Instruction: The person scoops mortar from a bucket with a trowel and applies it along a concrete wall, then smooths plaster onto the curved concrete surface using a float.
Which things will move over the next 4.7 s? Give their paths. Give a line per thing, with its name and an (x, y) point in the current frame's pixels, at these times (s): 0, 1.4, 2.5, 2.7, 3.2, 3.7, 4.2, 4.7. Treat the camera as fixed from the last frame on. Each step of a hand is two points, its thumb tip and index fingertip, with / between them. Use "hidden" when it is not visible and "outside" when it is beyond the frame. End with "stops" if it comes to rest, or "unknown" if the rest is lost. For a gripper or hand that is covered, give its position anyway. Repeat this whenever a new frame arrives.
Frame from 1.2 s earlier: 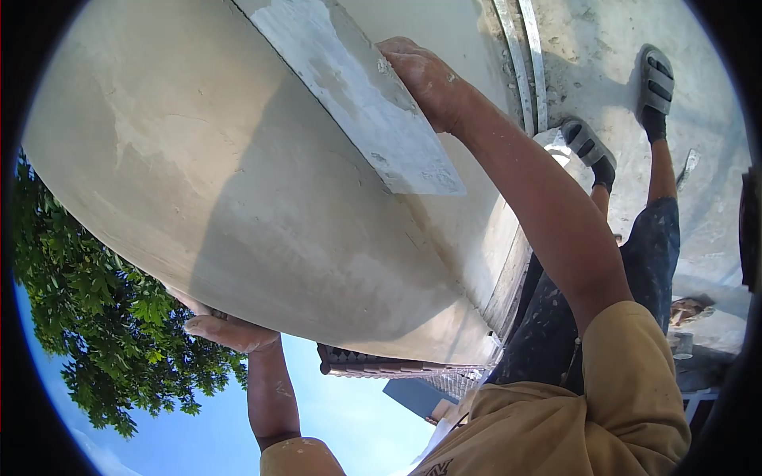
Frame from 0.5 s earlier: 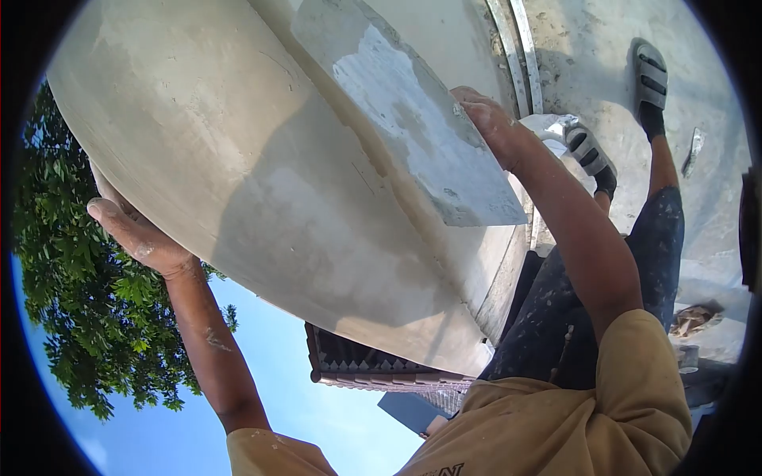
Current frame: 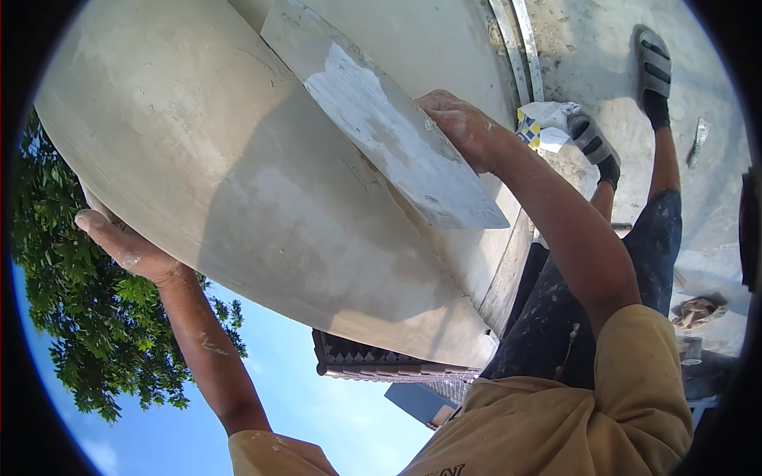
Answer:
rectangular plastering float: (379, 121) (419, 179) (449, 155) (443, 170) (424, 161) (392, 143) (458, 183) (447, 211)
left hand: (78, 220)/(99, 160) (87, 208)/(113, 159) (92, 223)/(108, 154) (150, 291)/(149, 203) (213, 320)/(192, 238) (212, 314)/(195, 245) (214, 313)/(201, 239) (212, 305)/(203, 242)
right hand: (414, 136)/(380, 104) (445, 191)/(418, 159) (460, 158)/(440, 131) (458, 175)/(436, 153) (429, 160)/(406, 131) (363, 112)/(351, 104) (450, 168)/(436, 145) (461, 210)/(443, 190)

